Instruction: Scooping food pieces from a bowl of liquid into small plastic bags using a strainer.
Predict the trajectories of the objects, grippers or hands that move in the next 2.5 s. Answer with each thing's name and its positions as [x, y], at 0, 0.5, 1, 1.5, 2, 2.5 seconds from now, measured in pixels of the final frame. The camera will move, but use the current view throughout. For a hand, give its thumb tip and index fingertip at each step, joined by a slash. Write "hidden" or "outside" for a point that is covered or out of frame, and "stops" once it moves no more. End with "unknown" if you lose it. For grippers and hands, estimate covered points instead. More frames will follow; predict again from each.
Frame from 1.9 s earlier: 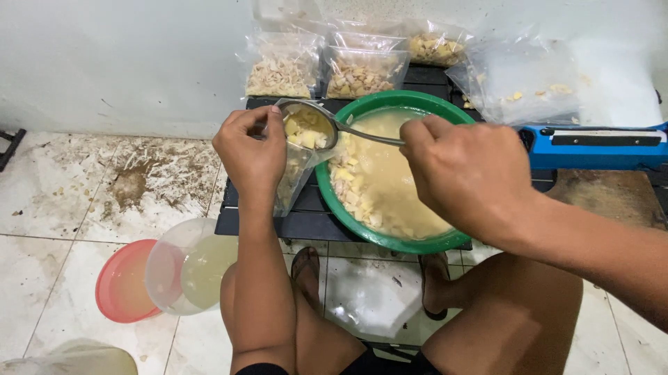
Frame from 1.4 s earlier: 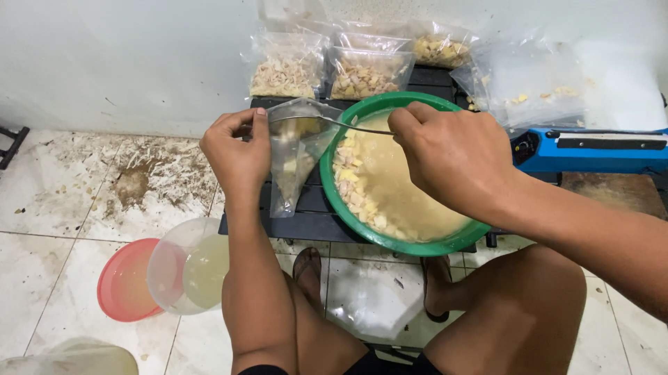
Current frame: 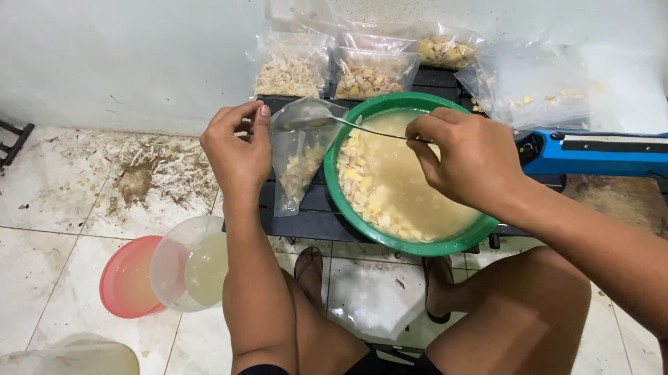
long-handled metal strainer: [347, 123] [353, 125] [359, 128] [359, 121] [355, 127] [354, 111]
small clear plastic bag, partly filled: [300, 156] [304, 156] [306, 154] [306, 157] [311, 155] [318, 144]
left hand: [265, 112]/[264, 108] [285, 124]/[281, 116] [288, 122]/[290, 111] [286, 120]/[288, 111] [297, 129]/[302, 119] [337, 151]/[326, 131]
right hand: [421, 140]/[417, 136] [431, 136]/[425, 133] [430, 143]/[424, 137] [432, 130]/[427, 129] [424, 136]/[421, 139] [436, 130]/[431, 128]

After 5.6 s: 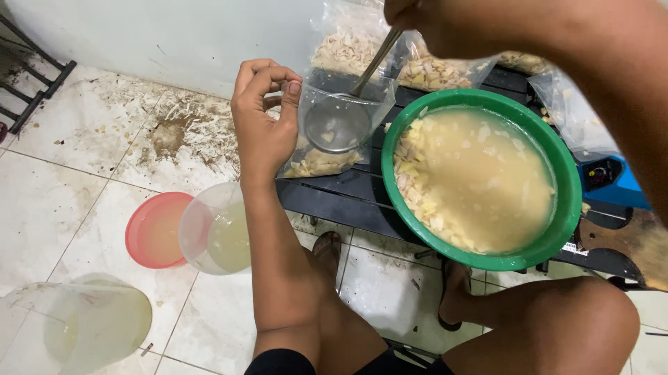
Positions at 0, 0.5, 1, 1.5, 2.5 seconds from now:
long-handled metal strainer: [363, 80] [365, 94] hidden hidden [382, 88]
right hand: [410, 22]/[406, 36] [410, 57]/[403, 49] unknown

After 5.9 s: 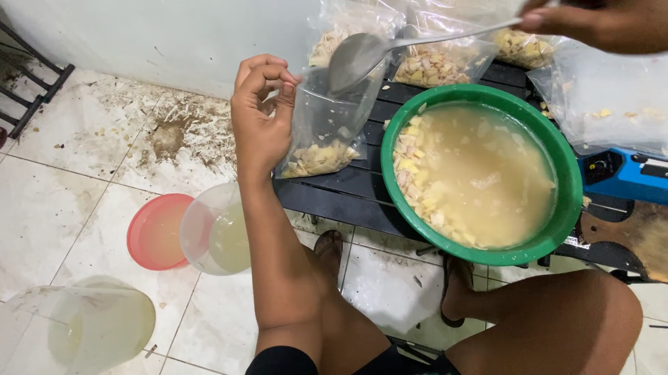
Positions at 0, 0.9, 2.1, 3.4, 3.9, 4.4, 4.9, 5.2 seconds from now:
long-handled metal strainer: [402, 43] [519, 196] [491, 224] [487, 209] [506, 200] [516, 196] [518, 205] [511, 202]
small clear plastic bag, partly filled: [327, 127] [380, 149] [387, 158] [397, 157] [396, 157] [407, 155] stops
left hand: [298, 80]/[296, 87] [372, 147]/[374, 144] [388, 165]/[394, 158] [406, 158]/[396, 143] [415, 159]/[401, 139] [415, 148]/[396, 127] [411, 143]/[391, 129] [407, 144]/[388, 129]
right hand: [538, 26]/[535, 26] [590, 253]/[596, 248] [560, 278]/[566, 275] [544, 260]/[544, 248] [570, 246]/[571, 238] [597, 238]/[593, 226] [601, 249]/[600, 235] [597, 241]/[591, 230]

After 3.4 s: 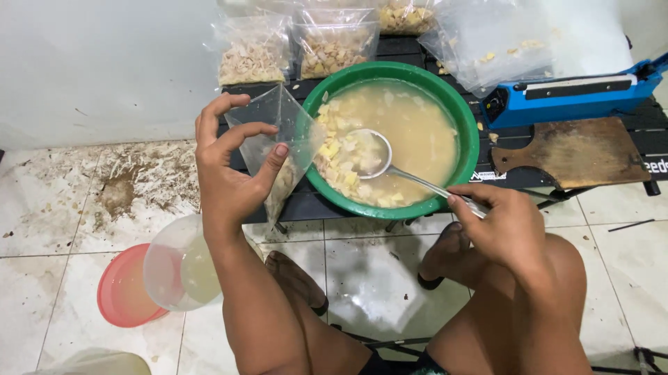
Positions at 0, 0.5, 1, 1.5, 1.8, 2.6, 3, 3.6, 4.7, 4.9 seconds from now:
long-handled metal strainer: [400, 173] [415, 160] [422, 153] [425, 161] [419, 161] [427, 151] [424, 137] [399, 149] [381, 149] [398, 155]
left hand: [288, 148]/[275, 137] [295, 146]/[277, 132] [289, 136]/[271, 122] stops
right hand: [455, 203]/[455, 193] [474, 184]/[476, 177] [492, 170]/[490, 161] [496, 179]/[495, 167] [492, 173]/[488, 165] [494, 167]/[491, 157] [486, 161]/[486, 146] [458, 170]/[459, 158] [467, 178]/[443, 163] [495, 174]/[471, 168]

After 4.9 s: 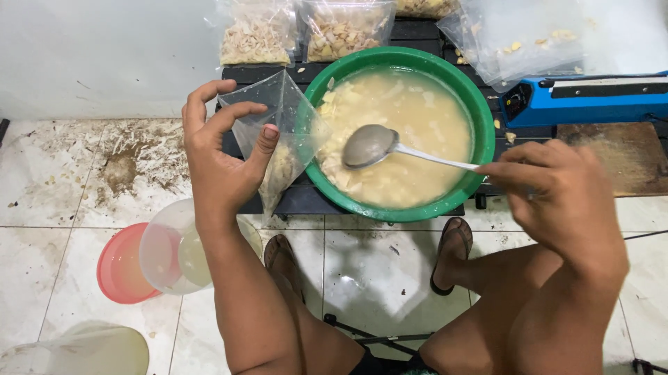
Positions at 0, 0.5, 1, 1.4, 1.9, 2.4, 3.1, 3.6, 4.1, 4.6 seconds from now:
long-handled metal strainer: [407, 151] [405, 137] [417, 171] [412, 170] [416, 160] [409, 178] [416, 161] [419, 155] [419, 151] [417, 150]
right hand: [512, 178]/[486, 170] [478, 172]/[463, 156] [494, 194]/[486, 184] [488, 189]/[481, 177] [485, 181]/[481, 171] [485, 200]/[477, 187] [491, 181]/[483, 170] [492, 178]/[485, 168] [492, 173]/[485, 163] [488, 172]/[481, 164]

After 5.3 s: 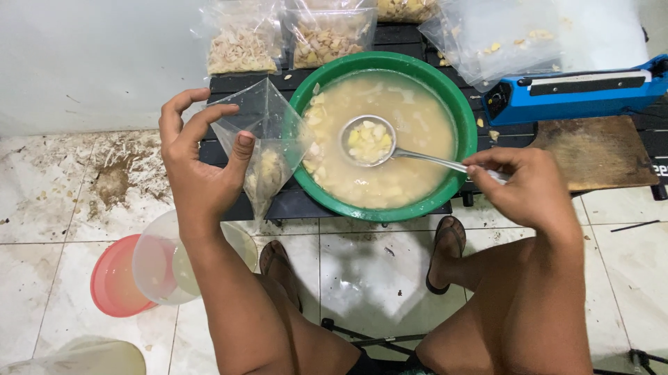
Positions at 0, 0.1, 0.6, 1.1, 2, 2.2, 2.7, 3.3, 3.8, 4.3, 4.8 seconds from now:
long-handled metal strainer: [407, 154] [400, 155] [405, 155] [410, 144] [423, 99] [441, 78] [440, 81] [434, 89] [420, 98] [428, 93] [414, 110]
left hand: [257, 131]/[237, 116] [257, 130]/[238, 116] [256, 130]/[237, 116] [253, 129]/[235, 116] [252, 129]/[235, 117] [250, 127]/[233, 116] [238, 130]/[243, 122] [235, 131]/[237, 134] [228, 137]/[232, 141] [229, 133]/[232, 137] [234, 136]/[239, 139]
right hand: [474, 175]/[469, 164] [469, 176]/[464, 166] [473, 174]/[466, 164] [480, 179]/[477, 157] [493, 156]/[498, 129] [506, 144]/[515, 121] [502, 148]/[512, 125] [497, 152]/[501, 129] [488, 157]/[491, 132] [485, 153]/[490, 131] [475, 159]/[478, 134]

